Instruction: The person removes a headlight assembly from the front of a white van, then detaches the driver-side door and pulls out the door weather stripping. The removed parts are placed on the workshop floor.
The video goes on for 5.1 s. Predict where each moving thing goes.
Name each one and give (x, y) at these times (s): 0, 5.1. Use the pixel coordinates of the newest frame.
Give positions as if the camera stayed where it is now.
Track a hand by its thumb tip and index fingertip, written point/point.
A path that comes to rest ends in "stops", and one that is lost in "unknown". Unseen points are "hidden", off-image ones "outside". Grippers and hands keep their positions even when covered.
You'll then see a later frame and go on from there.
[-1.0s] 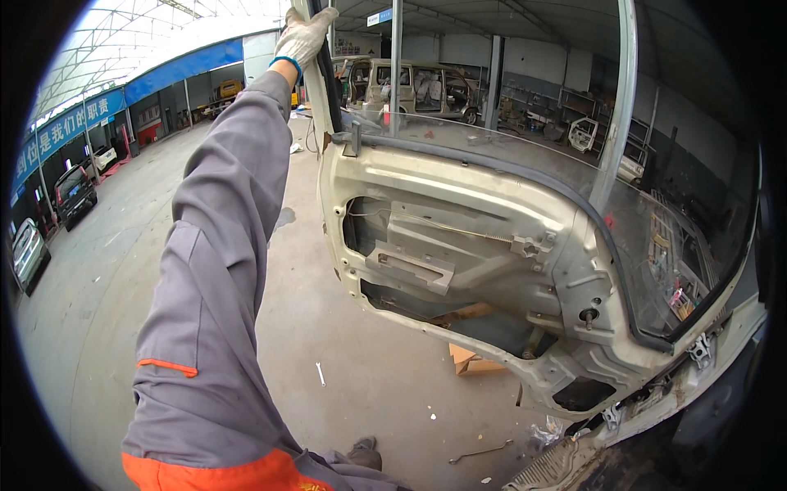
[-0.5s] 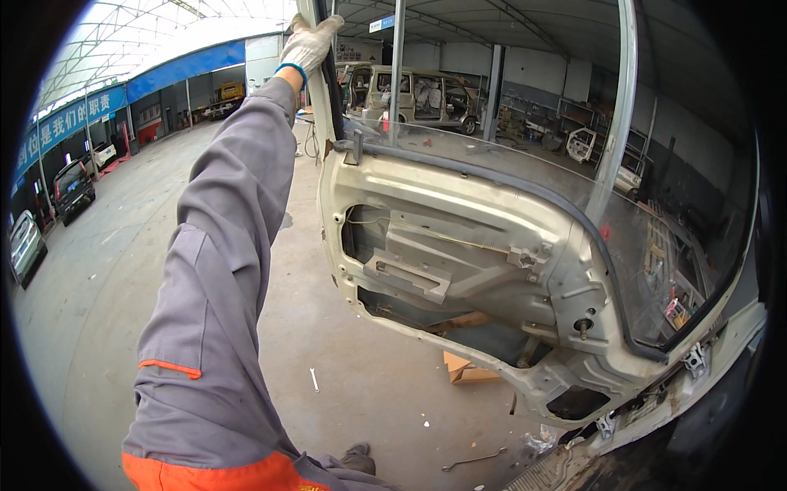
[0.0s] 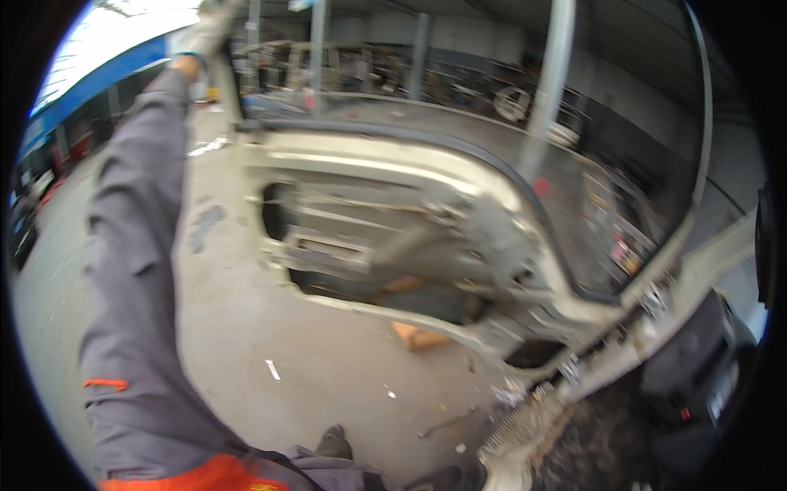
right hand: (634, 481)/(638, 483) (623, 311)/(615, 320)

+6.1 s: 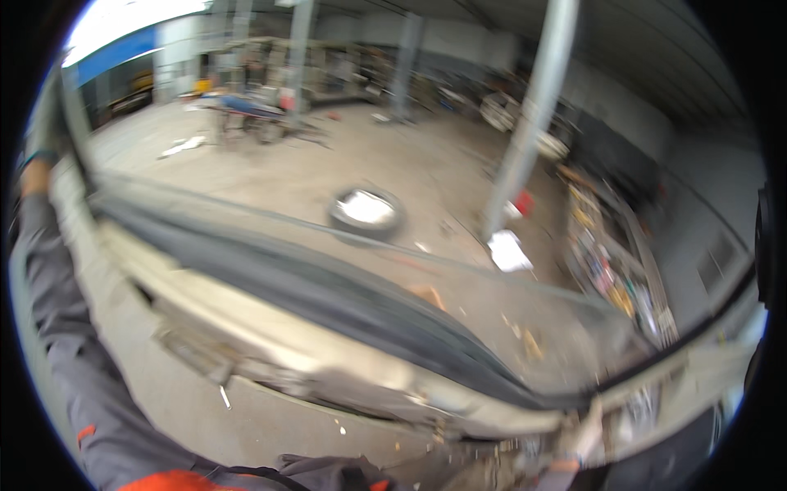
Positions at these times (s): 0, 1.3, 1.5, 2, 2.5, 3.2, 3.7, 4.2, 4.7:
long black rubber window seal strip: (369, 325) (373, 276) (405, 290) (373, 265) (375, 267) (383, 247) (394, 251) (396, 201) (456, 198)
right hand: (597, 399)/(588, 396) (532, 404)/(547, 389) (540, 409)/(555, 397) (523, 413)/(549, 399) (507, 406)/(534, 395) (542, 414)/(561, 398) (540, 424)/(552, 403) (520, 401)/(531, 386) (484, 399)/(521, 364)

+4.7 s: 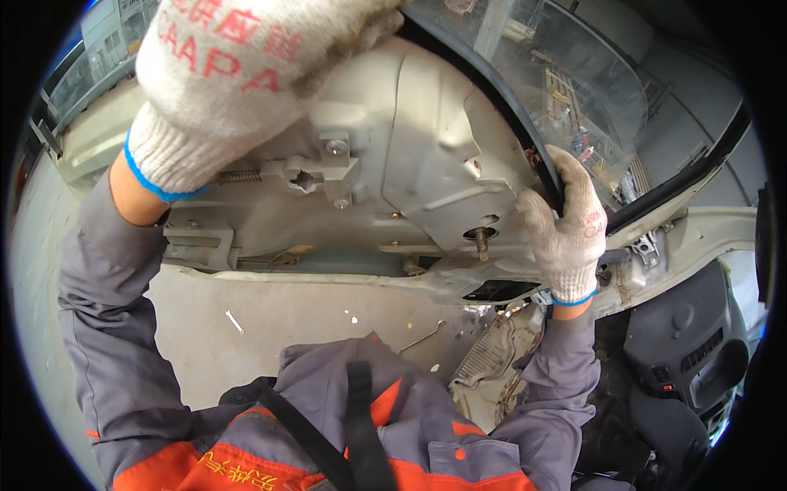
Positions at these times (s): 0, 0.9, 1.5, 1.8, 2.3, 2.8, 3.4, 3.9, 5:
long black rubber window seal strip: (437, 39) (345, 25) (346, 17) outside (331, 8) outside hidden outside (516, 99)
left hand: (368, 16)/outside (342, 35)/(339, 12) (352, 34)/(344, 2) outside (265, 50)/outside (191, 52)/(171, 8) unknown
right hand: (519, 195)/(548, 152) (513, 121)/(537, 119) (526, 102)/(543, 98) (539, 77)/(563, 73) (527, 59)/(561, 67) (552, 55)/(578, 52) (655, 21)/(657, 27) (654, 116)/(647, 125) (481, 337)/(459, 356)

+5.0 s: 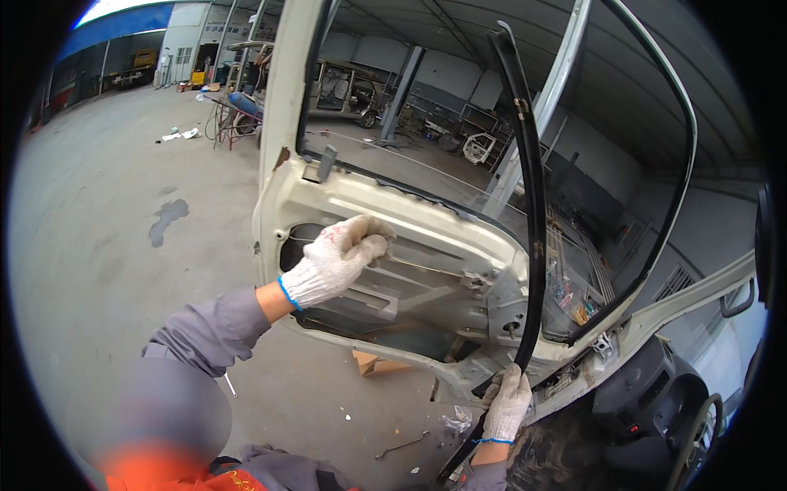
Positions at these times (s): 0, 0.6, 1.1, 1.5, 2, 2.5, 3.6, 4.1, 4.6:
long black rubber window seal strip: (537, 264) (488, 255) (476, 282) (431, 288) (261, 285) (254, 270) (313, 278) (309, 289) (306, 291)
left hand: (379, 243)/(388, 238) (335, 265)/(353, 247) (335, 294)/(351, 285) (299, 385)/(316, 359) (293, 291)/(308, 295) (278, 273)/(290, 274) (333, 299)/(337, 310) (332, 305)/(335, 316) (331, 308)/(332, 310)
right hand: (516, 363)/(502, 380) (461, 358)/(449, 371) (462, 371)/(450, 385) (429, 372)/(421, 382) (399, 333)/(423, 315) (467, 224)/(472, 213) (490, 218)/(486, 214) (477, 211)/(477, 205) (476, 210)/(475, 203)

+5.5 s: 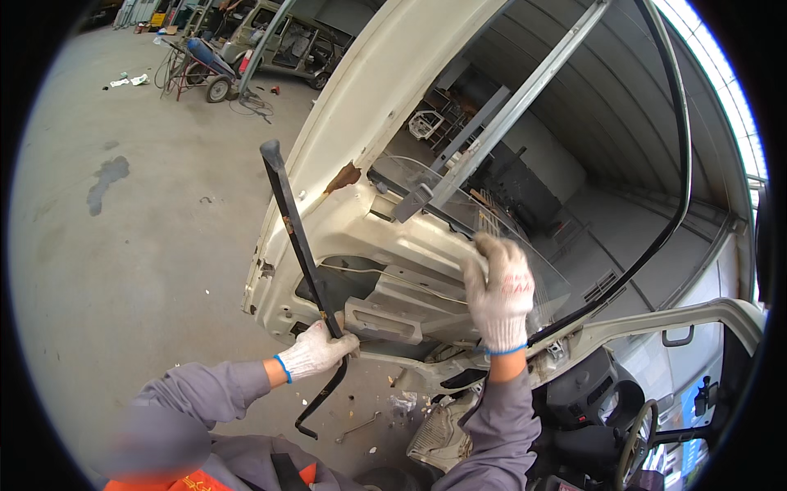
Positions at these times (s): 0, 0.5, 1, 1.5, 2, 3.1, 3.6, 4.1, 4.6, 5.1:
right hand: (471, 257)/(481, 238) (458, 237)/(451, 224) (455, 233)/(448, 218) (455, 234)/(450, 215) (450, 235)/(452, 220) (461, 222)/(460, 221) (477, 217)/(474, 217) (441, 292)/(436, 301) (441, 287)/(444, 282) (460, 239)/(464, 228)

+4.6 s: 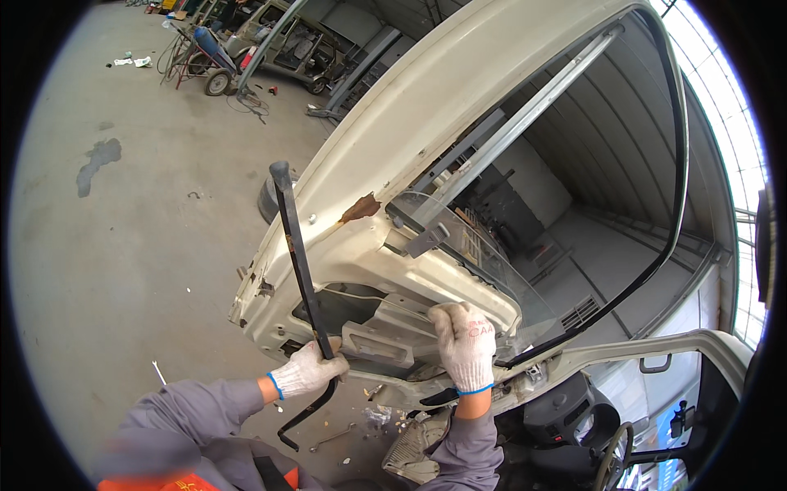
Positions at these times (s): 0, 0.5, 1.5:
right hand: (437, 316)/(439, 310) (458, 271)/(463, 260) (545, 284)/(542, 276)

